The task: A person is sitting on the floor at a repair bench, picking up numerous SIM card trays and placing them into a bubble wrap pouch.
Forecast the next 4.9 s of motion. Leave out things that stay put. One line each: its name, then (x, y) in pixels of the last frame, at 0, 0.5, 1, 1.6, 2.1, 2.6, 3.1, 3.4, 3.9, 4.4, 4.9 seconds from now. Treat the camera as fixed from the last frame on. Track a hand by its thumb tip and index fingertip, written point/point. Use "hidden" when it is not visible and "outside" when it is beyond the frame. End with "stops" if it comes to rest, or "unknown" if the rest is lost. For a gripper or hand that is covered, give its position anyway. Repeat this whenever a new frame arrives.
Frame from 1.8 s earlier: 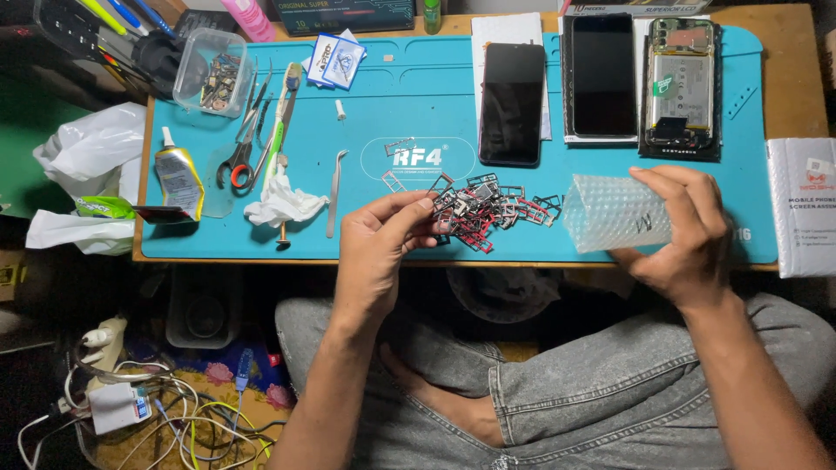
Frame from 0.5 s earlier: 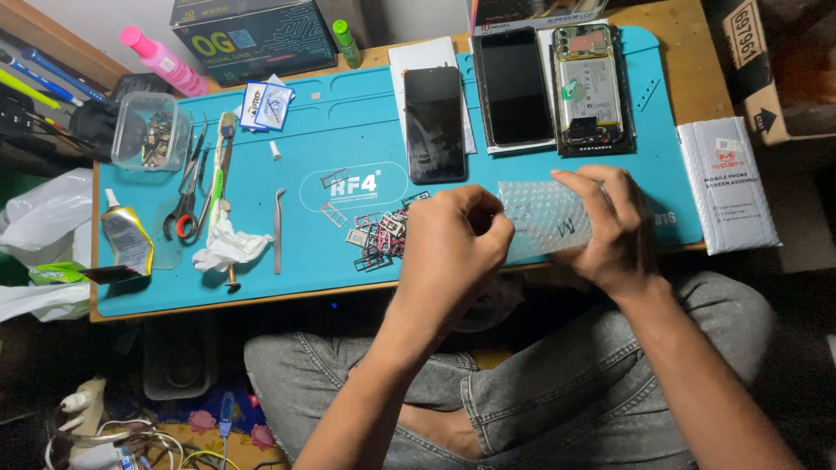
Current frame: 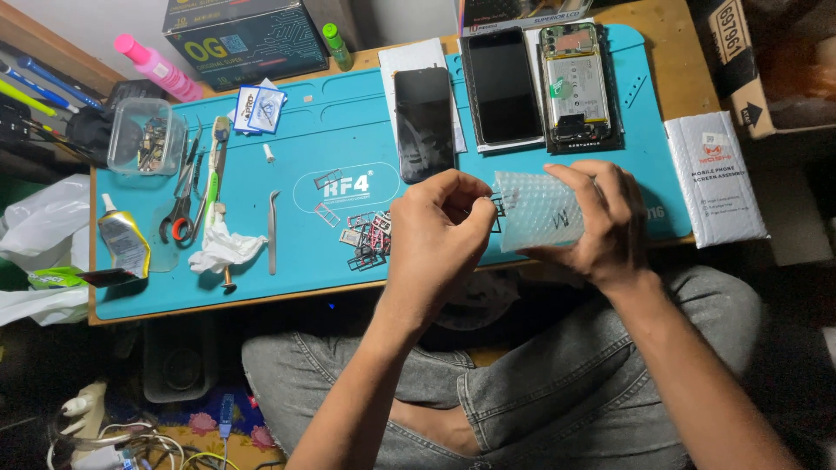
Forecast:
bubble wrap pouch: (541, 210) (537, 200) (498, 187) (498, 185) (496, 196) (499, 191) (498, 189) (497, 191) (491, 197) (498, 193) (497, 193)
black SIM tray: hidden hidden (359, 268) (364, 267) (417, 230) (472, 191) (474, 189) (474, 191) (465, 200) (471, 194) (472, 194)
silver SIM tray: (350, 238) (350, 238) (350, 238) (350, 238) (350, 238) (350, 238) (357, 233) (362, 231) (371, 225) hidden hidden
left hand: (479, 207)/(493, 195) (431, 196)/(442, 187) (341, 271)/(340, 249) (356, 277)/(345, 277) (407, 222)/(400, 221) (314, 208)/(323, 202) (336, 239)/(332, 223) (344, 234)/(341, 225) (380, 219)/(386, 215) (380, 226)/(383, 214) (392, 257)/(385, 221)
right hand: (508, 246)/(547, 166) (507, 233)/(546, 160) (471, 220)/(512, 152) (471, 213)/(512, 152) (475, 224)/(506, 160) (478, 218)/(509, 158) (472, 217)/(508, 155) (470, 220)/(507, 156) (469, 227)/(502, 161) (476, 218)/(508, 158) (474, 218)/(505, 158)

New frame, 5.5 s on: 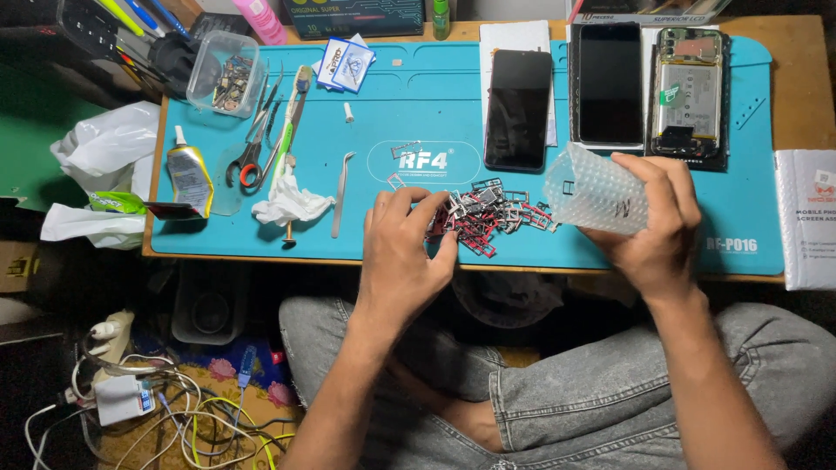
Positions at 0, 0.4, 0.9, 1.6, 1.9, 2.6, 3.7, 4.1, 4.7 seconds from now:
red SIM tray: hidden hidden (445, 206) (442, 216) (433, 204) (455, 196) (446, 212) (423, 233) (443, 214)
left hand: (448, 237)/(445, 195) (444, 233)/(449, 213) (432, 213)/(438, 203) (435, 216)/(434, 202) (431, 216)/(436, 204) (416, 210)/(459, 186) (427, 214)/(444, 193) (428, 218)/(447, 193) (414, 197)/(454, 183)

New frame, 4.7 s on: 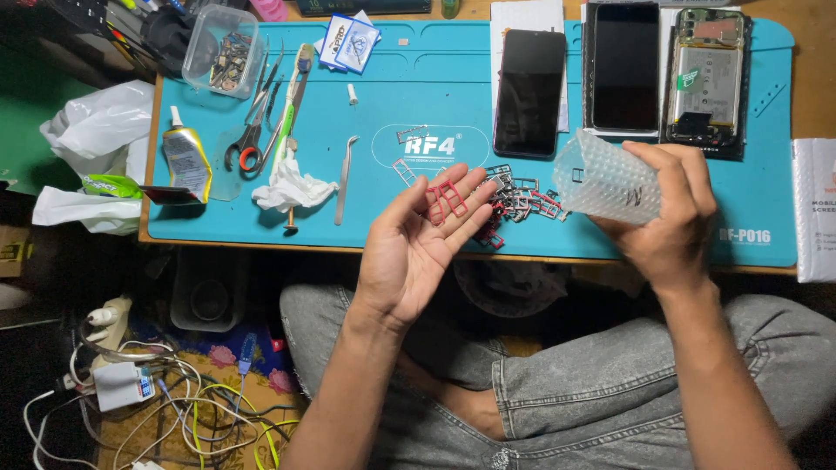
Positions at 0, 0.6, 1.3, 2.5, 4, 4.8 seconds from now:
bubble wrap pouch: (607, 179) (605, 187) (627, 186) stops
red SIM tray: (449, 200) (481, 199) (623, 174) hidden hidden hidden
black SIM tray: hidden hidden hidden (470, 221) (495, 208) (503, 208)
left hand: (419, 182)/(461, 168) (465, 191)/(485, 175) (579, 149)/(599, 126) (475, 233)/(479, 212) (466, 182)/(503, 185) (460, 185)/(507, 183)
right hand: (569, 207)/(628, 147) (571, 212)/(625, 150) (590, 198)/(643, 147) (590, 204)/(650, 143) (594, 216)/(639, 146) (596, 218)/(638, 146)

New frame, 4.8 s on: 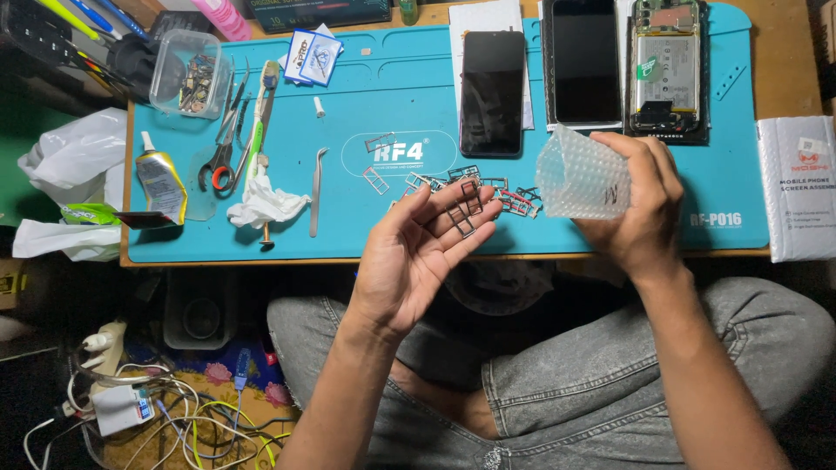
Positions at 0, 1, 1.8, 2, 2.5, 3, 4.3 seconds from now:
dark gray SIM tray: hidden hidden (403, 220) (403, 220) (398, 223) (388, 209) (498, 197)
left hand: (420, 189)/(470, 183) (538, 155)/(560, 133) (386, 224)/(378, 198) (405, 235)/(374, 200) (401, 229)/(387, 223) (388, 223)/(381, 210) (486, 206)/(483, 191)
right hand: (559, 211)/(597, 137) (554, 189)/(593, 147) (543, 194)/(602, 140) (545, 193)/(598, 142) (547, 191)/(599, 143) (546, 195)/(597, 142) (542, 200)/(585, 145)

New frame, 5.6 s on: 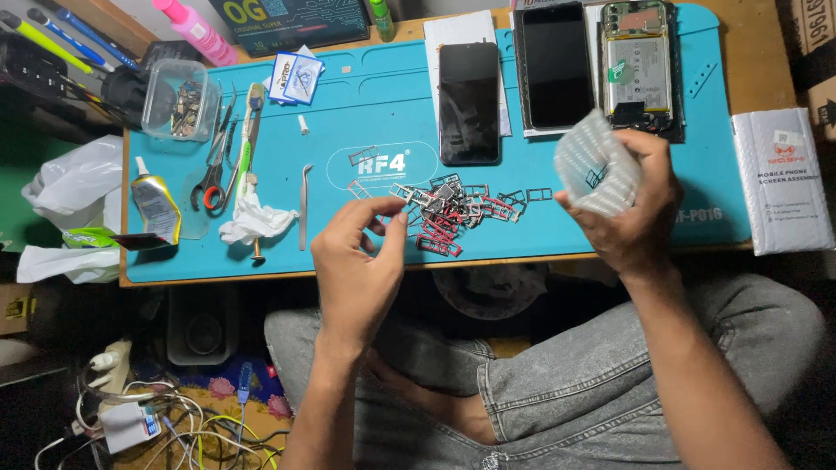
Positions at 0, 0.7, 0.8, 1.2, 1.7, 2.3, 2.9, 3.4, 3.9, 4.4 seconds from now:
bubble wrap pouch: (597, 166) (572, 175) (570, 174) (563, 177) (545, 191) (596, 161) (577, 175) (551, 192) (615, 167) (657, 146)
black SIM tray: hidden (413, 252) (414, 248) (425, 244) (473, 192) (590, 173) hidden hidden hidden hidden
left hand: (401, 223)/(404, 206) (424, 258)/(421, 249) (426, 251)/(429, 241) (432, 243)/(437, 235) (460, 203)/(463, 187) (440, 255)/(446, 235) (438, 244)/(441, 221) (438, 230)/(437, 219) (487, 164)/(507, 146) (374, 185)/(414, 169)
right hand: (555, 195)/(612, 141) (536, 195)/(583, 145) (533, 199)/(581, 145) (532, 203)/(576, 145) (521, 226)/(560, 156) (558, 189)/(602, 140) (540, 193)/(587, 145) (533, 226)/(567, 155) (567, 204)/(603, 139) (608, 179)/(633, 116)

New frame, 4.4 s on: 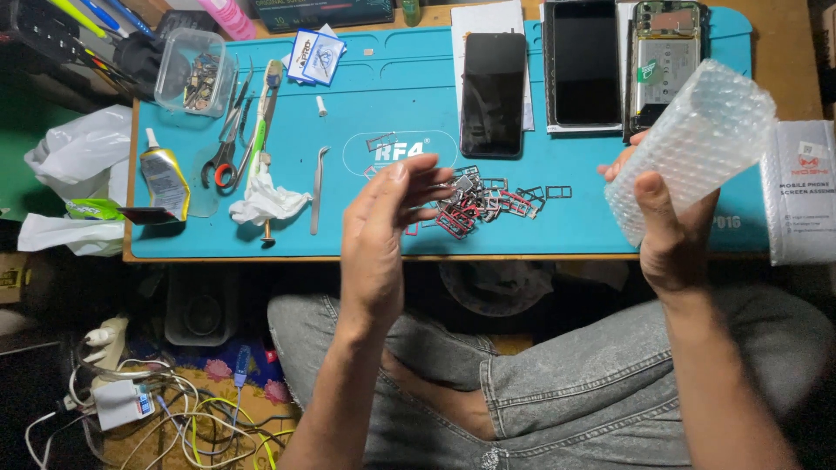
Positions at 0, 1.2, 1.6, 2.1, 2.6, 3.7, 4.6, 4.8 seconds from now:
bubble wrap pouch: (688, 150) (642, 155) (636, 156) (618, 162) (564, 190) (598, 165) stops
red SIM tray: (408, 200) (408, 200) (406, 218) (402, 210) (500, 193) (593, 175) stops
red SIM tray: hidden hidden hidden hidden hidden hidden (462, 227) (452, 204)
left hand: (396, 173)/(436, 160) (392, 218)/(379, 215) (395, 235)/(390, 242) (395, 227)/(391, 229) (523, 195)/(522, 178) (449, 237)/(449, 232) (451, 224)/(452, 212) (448, 211)/(446, 199)
right hand: (637, 181)/(664, 118) (598, 181)/(620, 131) (592, 184)/(616, 134) (577, 190)/(609, 156) (531, 210)/(572, 148) (548, 192)/(595, 148) stops

